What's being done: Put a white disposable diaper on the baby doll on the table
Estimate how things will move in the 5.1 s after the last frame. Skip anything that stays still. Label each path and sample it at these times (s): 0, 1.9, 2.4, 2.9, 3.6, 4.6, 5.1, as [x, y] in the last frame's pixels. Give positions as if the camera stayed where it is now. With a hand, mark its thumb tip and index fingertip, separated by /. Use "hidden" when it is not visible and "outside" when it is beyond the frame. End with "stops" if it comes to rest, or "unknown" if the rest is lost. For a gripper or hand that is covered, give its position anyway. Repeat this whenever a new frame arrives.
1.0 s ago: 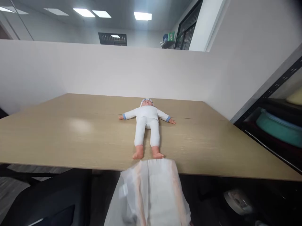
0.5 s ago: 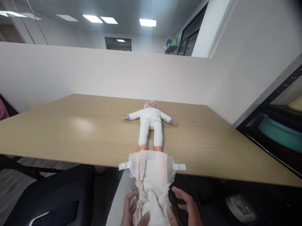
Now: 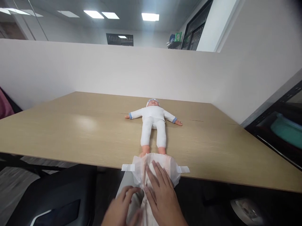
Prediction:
white disposable diaper: [152, 191] [150, 145] [149, 137] [148, 127] [148, 127] [147, 120] [150, 113]
baby doll in white outfit: [154, 121] [160, 110] [158, 111] [151, 114] [150, 118] [150, 113] [150, 113]
right hand: [148, 186]/[145, 167] [143, 127]/[146, 123] unknown

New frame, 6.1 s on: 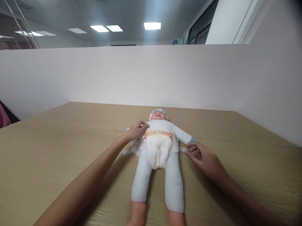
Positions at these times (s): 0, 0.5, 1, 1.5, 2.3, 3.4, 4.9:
white disposable diaper: [159, 148] [159, 155] [156, 156] [154, 156] [157, 149] [151, 152] [156, 152]
left hand: [149, 124]/[146, 128] [183, 144]/[176, 140] [176, 150]/[173, 141] [174, 149]/[175, 127] [150, 125]/[152, 124] [144, 129]/[139, 136] [149, 183]/[142, 184]
right hand: [185, 150]/[188, 147] [182, 150]/[188, 152] [184, 147]/[188, 153] [169, 136]/[174, 140] [171, 139]/[166, 136] [145, 124]/[147, 134] [170, 189]/[165, 191]

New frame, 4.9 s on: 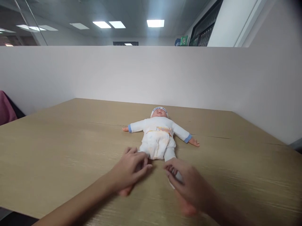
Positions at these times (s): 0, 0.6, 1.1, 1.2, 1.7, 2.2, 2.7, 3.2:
left hand: [152, 167]/[146, 169] [153, 156]/[153, 156] [153, 154]/[148, 156] [153, 154]/[148, 152] [156, 155]/[152, 151] [155, 151]/[154, 148] [153, 145]/[153, 147] [149, 149]/[142, 141]
right hand: [169, 173]/[165, 174] [162, 163]/[160, 158] [162, 157]/[165, 152] [164, 156]/[169, 150] [162, 155]/[165, 157] [162, 154]/[164, 157] [164, 152]/[166, 156] [168, 154]/[172, 155]

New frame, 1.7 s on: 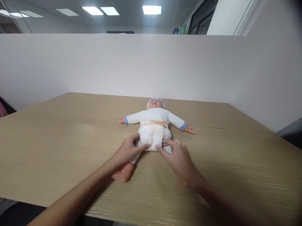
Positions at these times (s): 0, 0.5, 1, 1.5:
left hand: [151, 144]/[148, 141] [151, 141]/[150, 139] [148, 135]/[149, 137] [145, 139]/[138, 133]
right hand: [158, 145]/[160, 146] [158, 144]/[160, 147] [159, 142]/[161, 145] [163, 143]/[167, 144]

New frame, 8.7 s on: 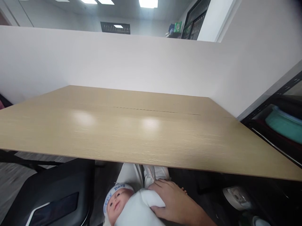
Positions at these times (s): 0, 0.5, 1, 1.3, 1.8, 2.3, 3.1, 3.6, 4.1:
baby doll in white outfit: [139, 208] [139, 211] [155, 208] [163, 186] [158, 158] [153, 128] [149, 112] stops
right hand: [154, 210]/[148, 195] [163, 216]/[146, 191] [197, 182]/[186, 166] [187, 157]/[184, 152] [177, 144]/[177, 142] [170, 124]/[171, 123] [165, 115]/[166, 112] unknown

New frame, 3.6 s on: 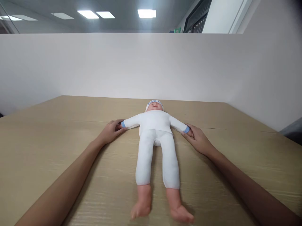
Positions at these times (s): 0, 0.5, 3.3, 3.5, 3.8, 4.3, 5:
white disposable diaper: hidden hidden outside outside outside outside [151, 202]
baby doll in white outfit: [156, 131] [156, 132] [160, 141] [160, 141] [160, 141] [160, 137] [157, 124]
left hand: [127, 128]/[126, 121] [119, 127]/[118, 127] unknown

